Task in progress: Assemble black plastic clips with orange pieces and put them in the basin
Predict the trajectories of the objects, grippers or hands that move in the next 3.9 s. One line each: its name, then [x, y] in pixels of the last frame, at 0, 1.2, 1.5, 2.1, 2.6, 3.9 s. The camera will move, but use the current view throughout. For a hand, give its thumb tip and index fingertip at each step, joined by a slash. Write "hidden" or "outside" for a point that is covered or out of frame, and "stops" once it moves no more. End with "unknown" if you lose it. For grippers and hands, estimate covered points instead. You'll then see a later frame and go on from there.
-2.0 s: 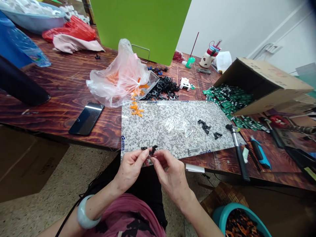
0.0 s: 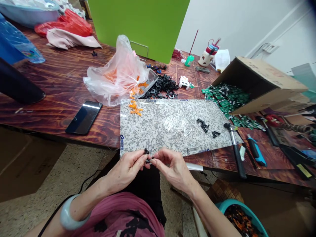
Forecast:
black plastic clip: [147, 157] [145, 150] [138, 142] [137, 140] [141, 146] [146, 155]
orange plastic piece: hidden hidden hidden [144, 118] [142, 150] [147, 157]
left hand: [147, 156]/[147, 167] [146, 154]/[147, 163] [138, 145]/[140, 154] [132, 139]/[138, 148] [145, 152]/[143, 156] [145, 160]/[147, 167]
right hand: [152, 160]/[152, 162] [150, 148]/[148, 152] [142, 135]/[141, 140] [147, 117]/[146, 118] [150, 150]/[148, 147] [151, 158]/[147, 155]

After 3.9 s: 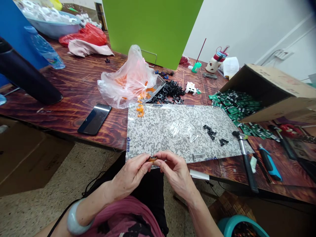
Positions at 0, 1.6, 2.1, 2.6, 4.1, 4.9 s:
black plastic clip: [224, 142] [224, 142] [224, 142] [226, 135] [160, 156] [158, 146]
right hand: [156, 161]/[153, 158] [233, 207]/[232, 204] [277, 208]/[271, 200] [227, 136]/[227, 134] [184, 135]/[181, 132] [160, 156]/[156, 153]

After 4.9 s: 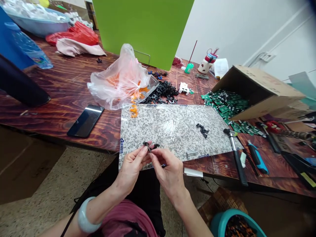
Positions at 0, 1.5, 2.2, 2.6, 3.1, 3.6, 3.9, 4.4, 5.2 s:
black plastic clip: [151, 146] [153, 156] [149, 160] [149, 159] [150, 159] [150, 161] [151, 151] [151, 150] [151, 161]
clear plastic piece: [150, 149] [153, 160] [154, 165] [154, 163] [152, 162] [152, 163] [152, 155] [152, 155] hidden
left hand: [150, 148]/[153, 144] [150, 158]/[152, 164] [149, 157]/[152, 160] [149, 156]/[152, 158] [148, 157]/[152, 161] [149, 155]/[154, 158] [151, 156]/[155, 163] [151, 155]/[154, 160] [152, 164]/[149, 175]
right hand: [154, 156]/[149, 154] [154, 162]/[156, 161] [150, 173]/[157, 165] [153, 166]/[155, 160] [156, 159]/[153, 155] [153, 154]/[152, 153] [158, 149]/[157, 149] [158, 152]/[158, 152] [152, 154]/[152, 163]

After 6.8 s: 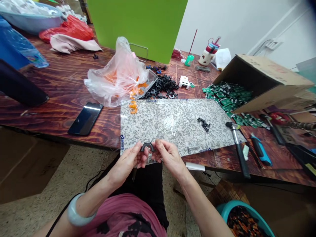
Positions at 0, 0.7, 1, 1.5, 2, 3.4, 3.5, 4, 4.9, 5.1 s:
black plastic clip: [147, 145] [135, 140] [129, 138] [128, 135] [132, 133] [128, 132] [128, 133] [133, 137] stops
orange plastic piece: hidden hidden hidden hidden [148, 130] [148, 143] [149, 142] [148, 145] stops
bunch of orange pieces: [133, 107] [133, 107] [132, 106] [138, 118] [141, 124] stops
left hand: [142, 142]/[148, 155] [131, 139]/[135, 150] [127, 137]/[129, 150] [119, 133]/[132, 143] [130, 136]/[137, 138] [128, 138]/[134, 139] [128, 138]/[133, 141] [132, 140]/[137, 145] [136, 144]/[141, 147] [135, 143]/[140, 145]
right hand: [156, 140]/[150, 149] [142, 112]/[141, 113] [131, 111]/[134, 109] [140, 126]/[143, 122] [146, 136]/[147, 130] [146, 137]/[149, 135] [151, 133]/[150, 133] [151, 142]/[150, 142] [153, 137]/[151, 136] [153, 142]/[153, 142]

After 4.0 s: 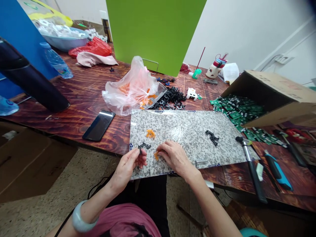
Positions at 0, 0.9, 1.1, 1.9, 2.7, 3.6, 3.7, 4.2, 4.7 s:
black plastic clip: [144, 146] [148, 148] [146, 147] [149, 156] [152, 157] [155, 168] [155, 169] [164, 171] [172, 181]
orange plastic piece: [157, 155] [159, 154] [157, 155] [151, 156] [154, 158] [153, 169] [152, 171] [160, 173] [169, 182]
left hand: [142, 149]/[147, 155] [146, 154]/[150, 157] [145, 152]/[149, 155] [147, 157]/[155, 166] [153, 163]/[158, 168] [152, 172]/[153, 181] [153, 174]/[153, 183] [156, 175]/[164, 173] [167, 186]/[174, 188]
right hand: [159, 152]/[158, 152] [162, 147]/[160, 146] [161, 152]/[161, 152] [157, 155]/[155, 153] [160, 160]/[158, 157] [158, 170]/[157, 170] [159, 172]/[158, 172] [164, 178]/[163, 173] [177, 184]/[174, 183]

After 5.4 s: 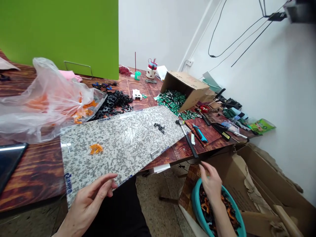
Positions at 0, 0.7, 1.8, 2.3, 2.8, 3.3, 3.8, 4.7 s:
black plastic clip: hidden [157, 137] [106, 174] [100, 173] [103, 174] [104, 175] [104, 179] [104, 187]
clear plastic piece: hidden hidden hidden [114, 175] [103, 181] [103, 184] [105, 186] [112, 189]
left hand: [111, 184]/[116, 177] [108, 180]/[118, 176] [103, 174]/[113, 172] [97, 174]/[110, 170] [98, 177]/[112, 174] [102, 178]/[113, 174] [102, 184]/[111, 187] [101, 187]/[110, 188]
right hand: [200, 167]/[200, 165] [160, 141]/[159, 140] [143, 146]/[143, 147] [120, 171]/[117, 173] [110, 184]/[107, 188] [108, 187]/[106, 191] [108, 185]/[112, 186] [111, 192]/[119, 176]

